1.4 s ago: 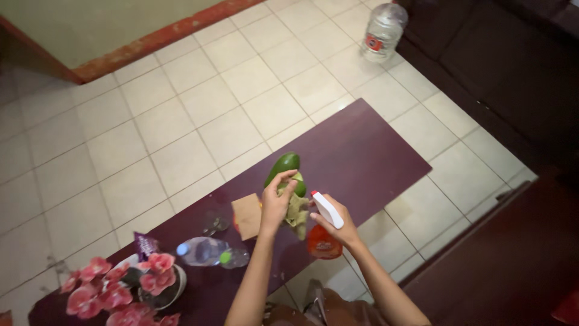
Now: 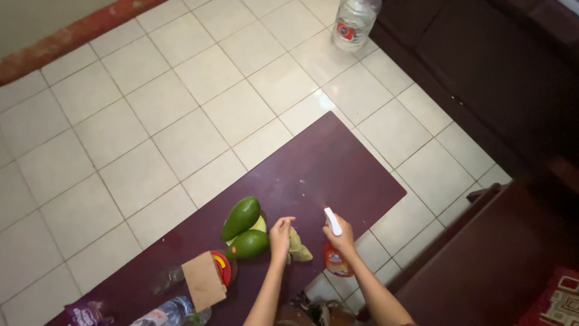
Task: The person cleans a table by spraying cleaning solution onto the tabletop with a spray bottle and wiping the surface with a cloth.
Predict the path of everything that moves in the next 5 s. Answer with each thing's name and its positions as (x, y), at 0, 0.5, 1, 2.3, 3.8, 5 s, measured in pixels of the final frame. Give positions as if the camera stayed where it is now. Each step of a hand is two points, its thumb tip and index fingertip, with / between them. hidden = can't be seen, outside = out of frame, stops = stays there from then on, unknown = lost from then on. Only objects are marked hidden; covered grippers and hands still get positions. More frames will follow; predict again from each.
orange spray bottle with white trigger head: (337, 251) (353, 231) (377, 202) (381, 222) (352, 206) (373, 214)
olive-green cleaning cloth: (298, 247) (312, 233) (336, 215) (337, 225) (319, 205) (321, 210)
left hand: (288, 219)/(294, 218) (297, 208)/(303, 207) (314, 199)/(319, 196) (320, 214)/(321, 209) (303, 206)/(302, 198) (330, 204)/(319, 198)
right hand: (324, 226)/(327, 221) (338, 210)/(338, 204) (363, 186)/(360, 177) (366, 210)/(360, 203) (341, 197)/(341, 194) (363, 196)/(363, 194)

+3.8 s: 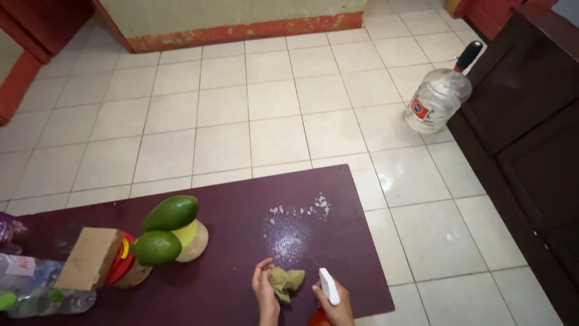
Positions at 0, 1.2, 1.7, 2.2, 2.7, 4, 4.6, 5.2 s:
orange spray bottle with white trigger head: (324, 310) outside outside outside outside (264, 297) (235, 281) (218, 288)
olive-green cleaning cloth: (286, 282) (283, 289) (285, 281) (285, 277) (284, 272) (293, 282) (349, 276) (284, 277)
left hand: (267, 271)/(271, 260) (298, 288)/(290, 272) (299, 289)/(291, 270) (297, 285)/(291, 267) (298, 281)/(291, 263) (274, 296)/(253, 271) (241, 285)/(225, 263) (238, 291)/(211, 277)
right hand: (315, 288)/(319, 283) (343, 304)/(345, 301) (345, 307)/(349, 312) (341, 300)/(345, 301) (335, 289)/(341, 283) (283, 281)/(281, 263) (336, 274)/(329, 255) (282, 279)/(274, 260)

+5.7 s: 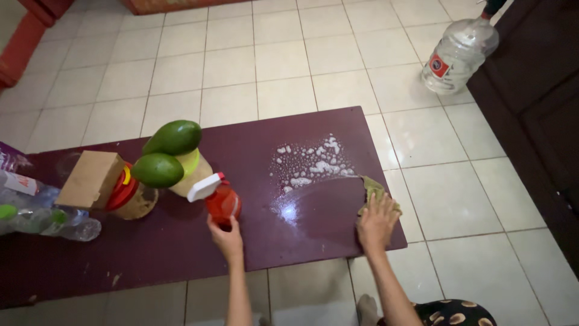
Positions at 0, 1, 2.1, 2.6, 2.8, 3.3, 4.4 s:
orange spray bottle with white trigger head: (221, 201) (209, 205) stops
olive-green cleaning cloth: (378, 200) (385, 213) (366, 199) (309, 191) (275, 200) (356, 186) (309, 206)
left hand: (232, 216)/(210, 211) (257, 222)/(253, 209) (254, 214)/(253, 203) (256, 216)/(254, 203) (256, 216)/(254, 204) (256, 216)/(253, 204) (257, 211)/(254, 198)
right hand: (365, 209)/(373, 192) (373, 226)/(378, 206) (359, 209)/(363, 192) (301, 210)/(304, 192) (272, 215)/(274, 196) (350, 197)/(354, 182) (300, 230)/(301, 210)

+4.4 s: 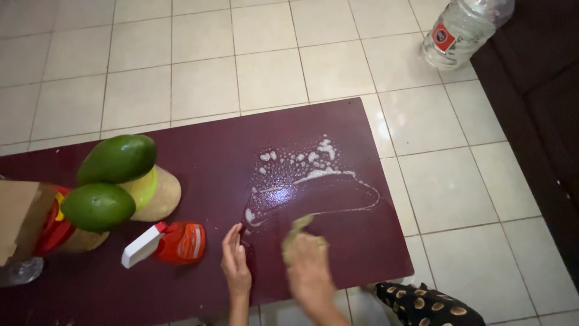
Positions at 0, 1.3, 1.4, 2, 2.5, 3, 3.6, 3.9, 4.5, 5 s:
olive-green cleaning cloth: (301, 237) (368, 216) (368, 214) (372, 231) (367, 226) (344, 204) (319, 164) (307, 159) (347, 158) (265, 162)
left hand: (239, 243)/(235, 226) (242, 238)/(235, 219) (241, 241)/(236, 221) (241, 252)/(239, 233) (239, 253)/(236, 234) (237, 250)/(238, 230) (240, 239)/(238, 220) (242, 237)/(241, 219) (235, 222)/(237, 207) (238, 225)/(239, 209)
right hand: (290, 267)/(291, 244) (380, 210)/(408, 201) (377, 209)/(399, 204) (381, 227)/(403, 222) (376, 224)/(397, 208) (337, 216)/(345, 195) (313, 170)/(318, 153) (301, 169)/(304, 150) (342, 160)/(348, 141) (262, 171)/(260, 153)

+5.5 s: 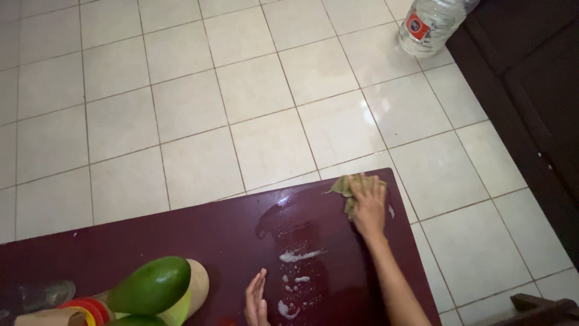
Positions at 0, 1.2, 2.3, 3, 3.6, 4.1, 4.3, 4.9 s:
olive-green cleaning cloth: (356, 191) (361, 189) (384, 199) (324, 199) (278, 209) (364, 193) (316, 204) (311, 211)
right hand: (351, 193)/(350, 175) (359, 192)/(354, 173) (386, 210)/(386, 189) (316, 201)/(313, 185) (281, 226)/(275, 206) (355, 199)/(361, 181) (306, 213)/(305, 194) (307, 220)/(299, 204)

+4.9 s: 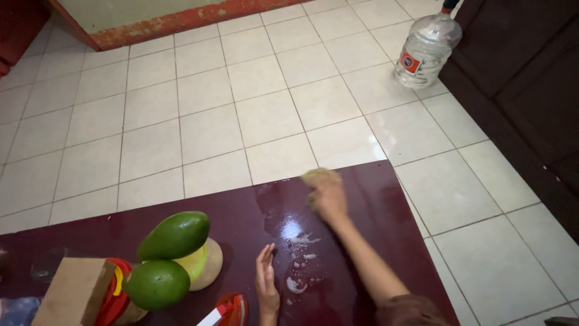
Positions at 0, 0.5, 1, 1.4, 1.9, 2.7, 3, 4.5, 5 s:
olive-green cleaning cloth: (318, 183) (359, 176) (270, 200) (372, 171) (313, 181) (354, 174) (370, 172) (321, 181) (298, 188)
right hand: (315, 192)/(307, 176) (352, 179)/(351, 170) (270, 214)/(263, 196) (362, 182)/(367, 164) (308, 194)/(316, 161) (345, 185)/(351, 169) (361, 182)/(371, 162) (315, 188)/(316, 169) (302, 201)/(296, 179)

